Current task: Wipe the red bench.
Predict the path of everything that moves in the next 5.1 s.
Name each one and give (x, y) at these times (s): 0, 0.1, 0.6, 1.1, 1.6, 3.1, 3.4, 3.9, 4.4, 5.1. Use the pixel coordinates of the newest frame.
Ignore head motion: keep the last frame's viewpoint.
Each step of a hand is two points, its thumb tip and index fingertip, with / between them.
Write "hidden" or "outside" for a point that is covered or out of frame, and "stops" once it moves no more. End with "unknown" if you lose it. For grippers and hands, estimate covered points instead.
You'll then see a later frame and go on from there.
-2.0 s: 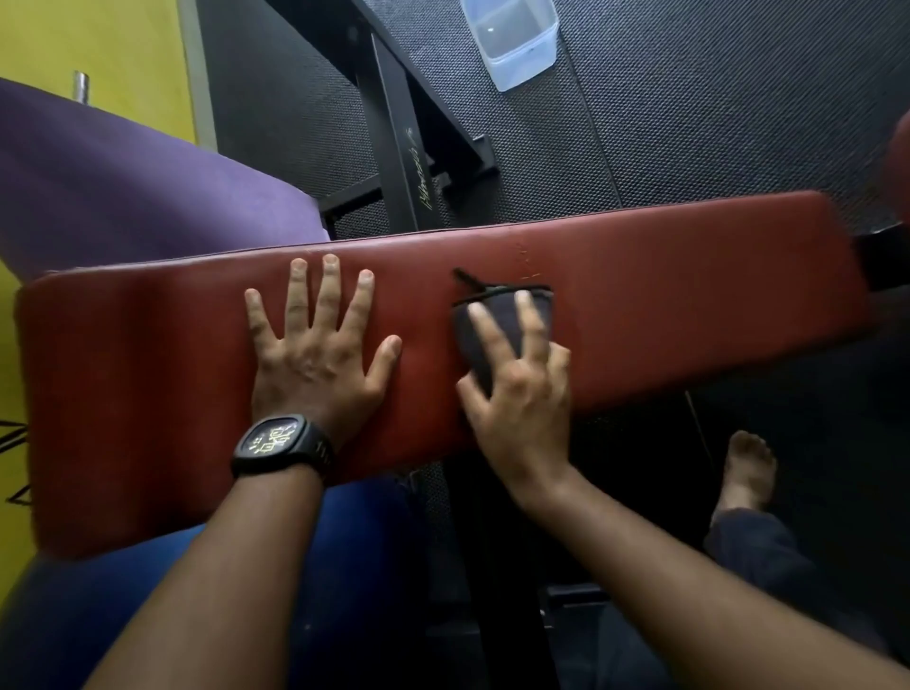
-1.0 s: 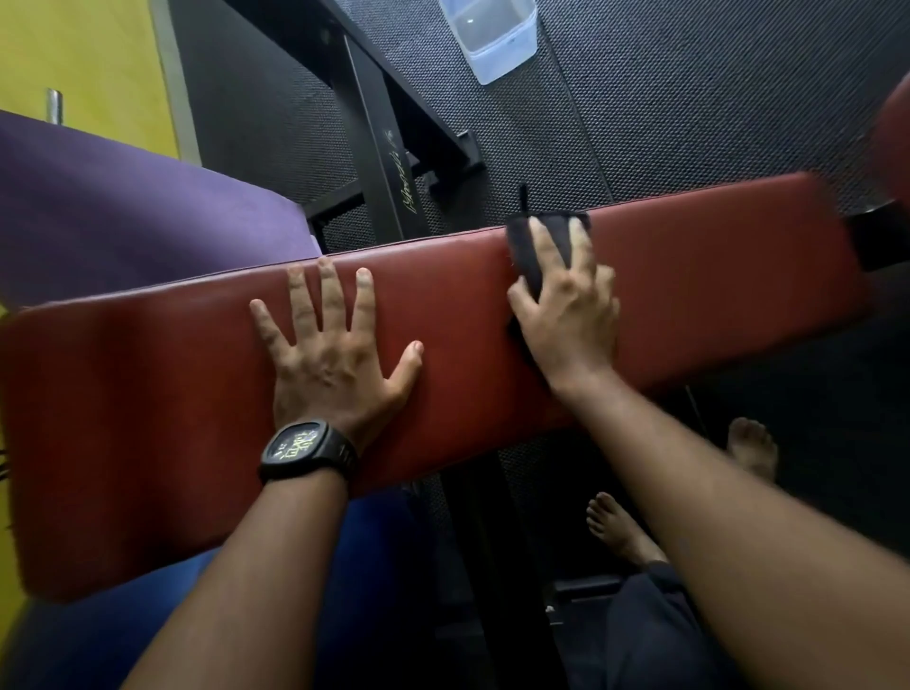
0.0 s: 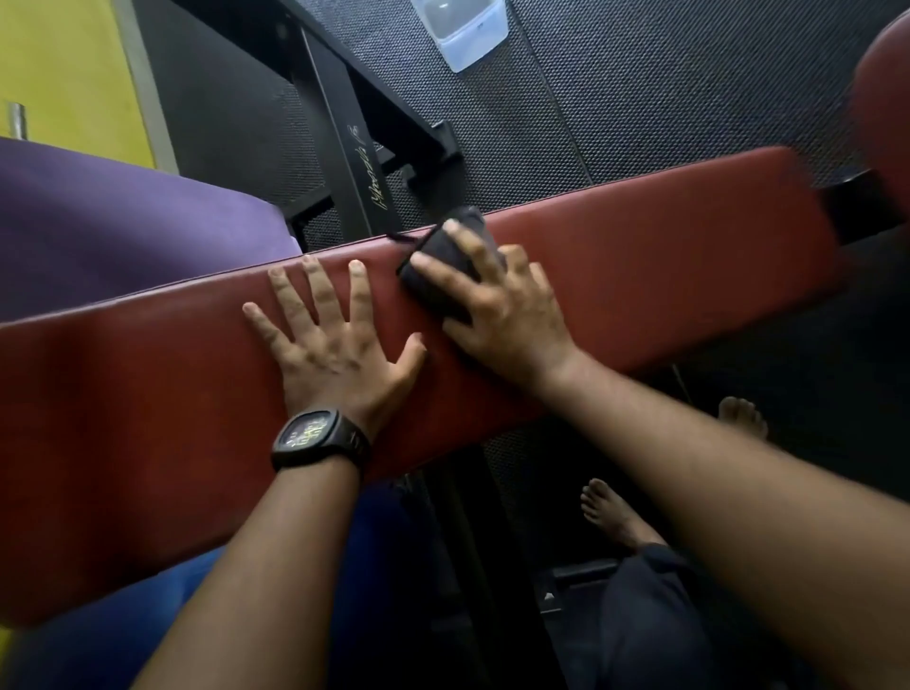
dark grey cleaning cloth: (452, 270) (511, 237) (474, 251) (473, 263) (508, 302) (604, 233) (533, 257) (553, 260) (579, 282) (564, 223)
left hand: (418, 332)/(350, 266) (420, 327)/(353, 262) (421, 333)/(379, 265) (420, 335)/(387, 268) (436, 335)/(395, 261) (467, 318)/(419, 241) (511, 295)/(461, 229) (517, 294)/(469, 228) (513, 296)/(474, 231) (526, 294)/(482, 225)
right hand: (447, 317)/(426, 254) (487, 268)/(488, 204) (463, 295)/(448, 232) (449, 312)/(440, 249) (472, 339)/(482, 278) (572, 250)/(593, 200) (517, 305)/(501, 248) (541, 307)/(520, 253) (549, 317)/(555, 261) (549, 270)/(535, 213)

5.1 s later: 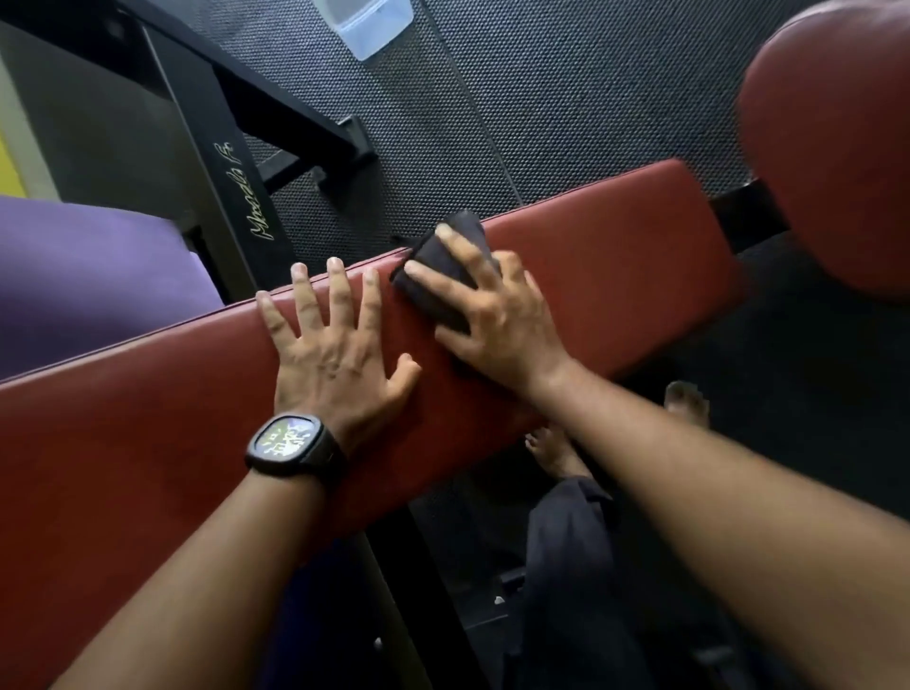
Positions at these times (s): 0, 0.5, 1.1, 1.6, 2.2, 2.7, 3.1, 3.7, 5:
dark grey cleaning cloth: (448, 272) (460, 291) (484, 261) (502, 288) (520, 264) (564, 277) (622, 242) (608, 269) (617, 246)
left hand: (412, 353)/(362, 274) (430, 340)/(388, 264) (459, 318)/(408, 249) (470, 308)/(428, 242) (486, 305)/(436, 239) (495, 303)/(446, 235) (504, 297)/(456, 231) (526, 284)/(481, 218) (573, 263)/(532, 200)
right hand: (436, 324)/(416, 261) (446, 343)/(421, 288) (467, 314)/(448, 253) (485, 340)/(470, 280) (498, 315)/(485, 257) (536, 307)/(542, 253) (574, 258)/(626, 208) (579, 308)/(600, 245) (595, 279)/(604, 230)

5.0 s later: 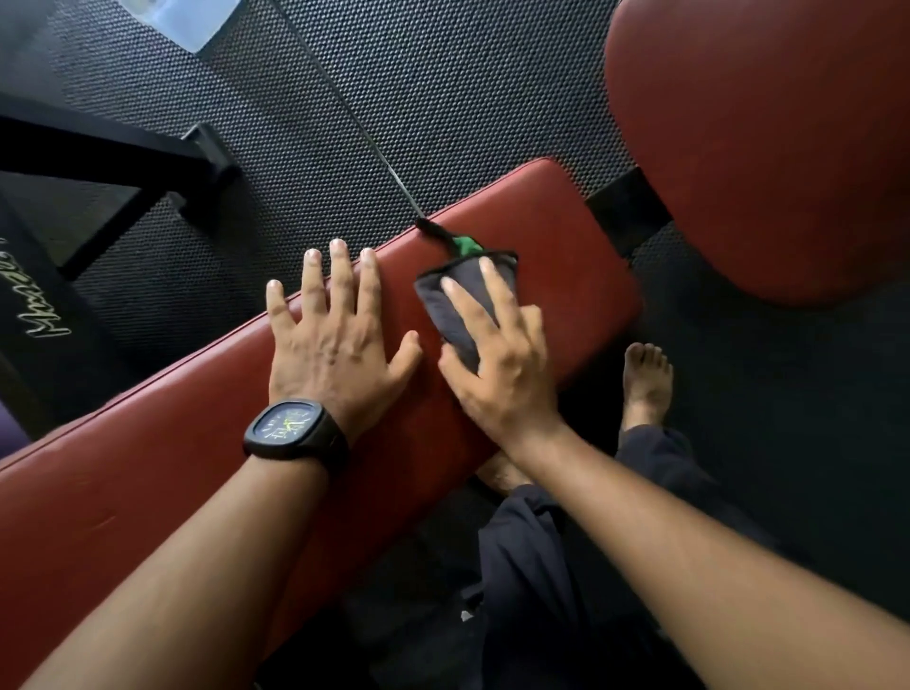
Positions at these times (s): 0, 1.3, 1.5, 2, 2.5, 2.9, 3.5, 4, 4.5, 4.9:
dark grey cleaning cloth: (468, 300) (491, 195) (566, 178) (516, 167) (509, 243) (599, 294) (632, 283) (606, 210) (572, 161) (587, 303)
left hand: (415, 331)/(359, 254) (454, 293)/(402, 218) (454, 293)/(404, 218) (454, 295)/(409, 217) (471, 313)/(437, 221) (473, 311)/(442, 219) stops
right hand: (446, 345)/(450, 281) (485, 239)/(479, 170) (539, 204)/(569, 149) (502, 198)/(506, 134) (480, 291)/(486, 230) (556, 310)/(592, 270) (596, 292)/(643, 267) (570, 229)/(606, 184) (542, 184)/(563, 138) (546, 322)/(580, 287)

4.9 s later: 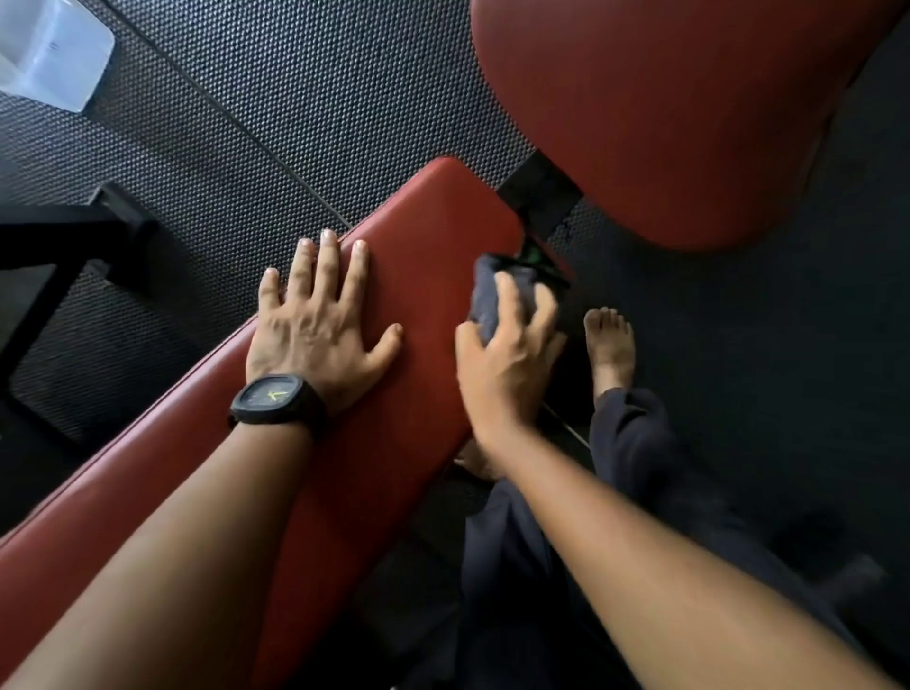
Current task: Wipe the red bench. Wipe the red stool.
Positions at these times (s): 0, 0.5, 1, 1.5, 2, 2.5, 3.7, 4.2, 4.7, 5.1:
dark grey cleaning cloth: (512, 294) (495, 305) (466, 231) (533, 124) (501, 56) (503, 19) outside outside outside (575, 134)
left hand: (399, 323)/(351, 242) (389, 310)/(349, 240) (401, 295)/(361, 228) (491, 234)/(454, 167) (493, 230)/(451, 160) (492, 230)/(449, 163) (493, 226)/(451, 162) (494, 223)/(455, 160) stops
right hand: (476, 322)/(503, 280) (459, 338)/(481, 286) (461, 272)/(458, 206) (539, 171)/(507, 126) (520, 108)/(502, 104) (516, 63)/(484, 57) (563, 19)/(511, 19) outside outside (591, 172)/(562, 171)

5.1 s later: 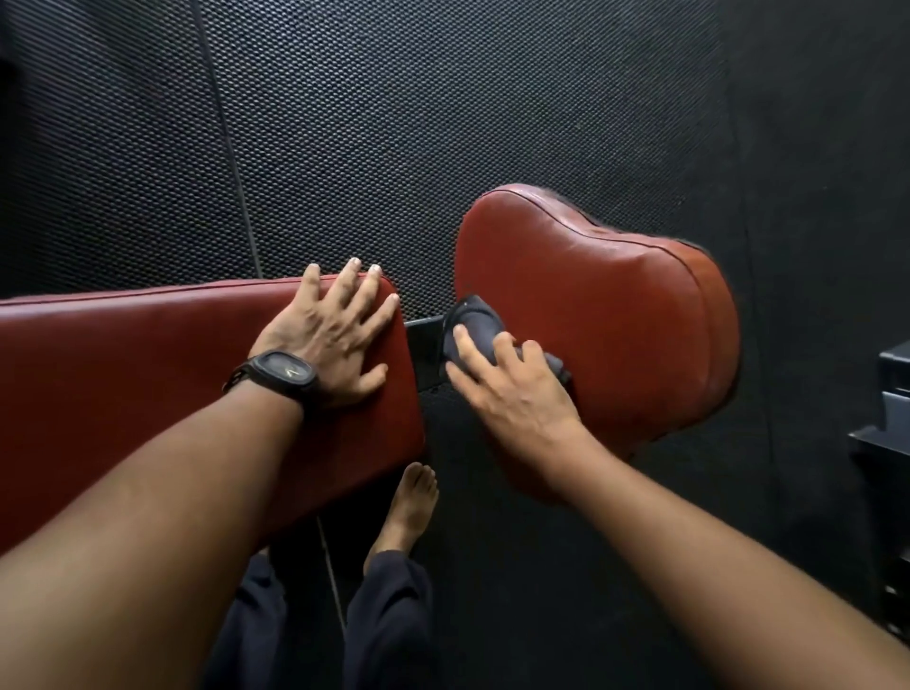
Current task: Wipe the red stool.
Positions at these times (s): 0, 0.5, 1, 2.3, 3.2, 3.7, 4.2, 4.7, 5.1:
dark grey cleaning cloth: (491, 341) (477, 398) (474, 401) (519, 360) (508, 228) (468, 262) (488, 289) (537, 303) (617, 286)
right hand: (486, 379)/(466, 357) (465, 439)/(455, 413) (466, 436)/(453, 411) (511, 401)/(491, 369) (496, 256)/(479, 241) (456, 297)/(453, 291) (467, 329)/(457, 305) (522, 351)/(501, 316) (626, 314)/(586, 279)

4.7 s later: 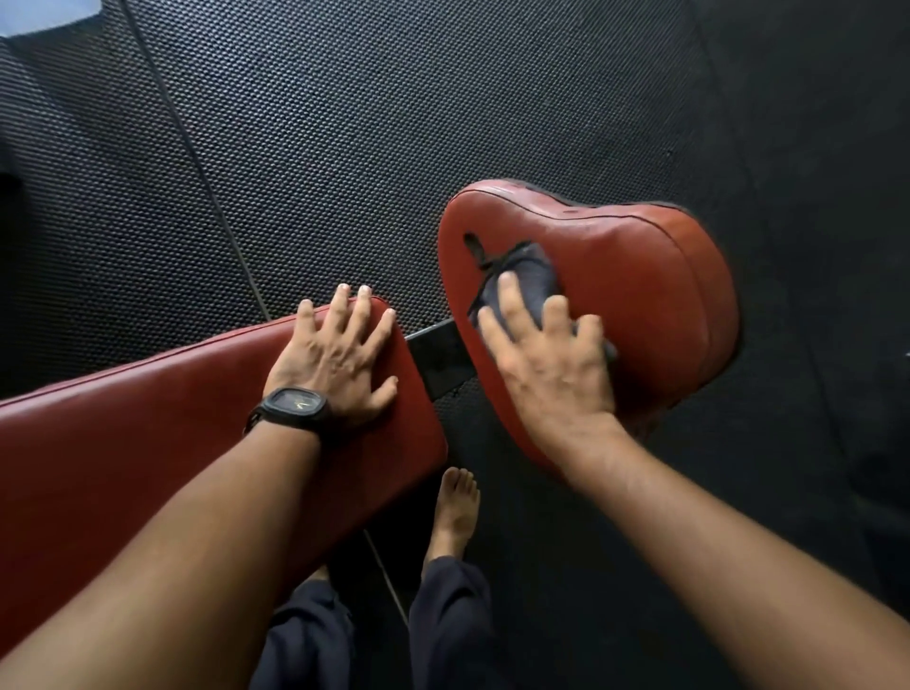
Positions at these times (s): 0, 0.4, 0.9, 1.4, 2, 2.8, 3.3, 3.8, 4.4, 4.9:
dark grey cleaning cloth: (523, 292) (593, 259) (651, 283) (595, 284) (541, 406) (458, 339) (450, 291) (451, 227) (548, 225) (623, 256)
right hand: (518, 342)/(492, 311) (607, 286)/(563, 259) (639, 318)/(612, 274) (606, 318)/(565, 276) (550, 438)/(516, 409) (451, 372)/(441, 357) (444, 322)/(441, 310) (447, 266)/(443, 258) (557, 260)/(526, 239) (626, 293)/(597, 251)

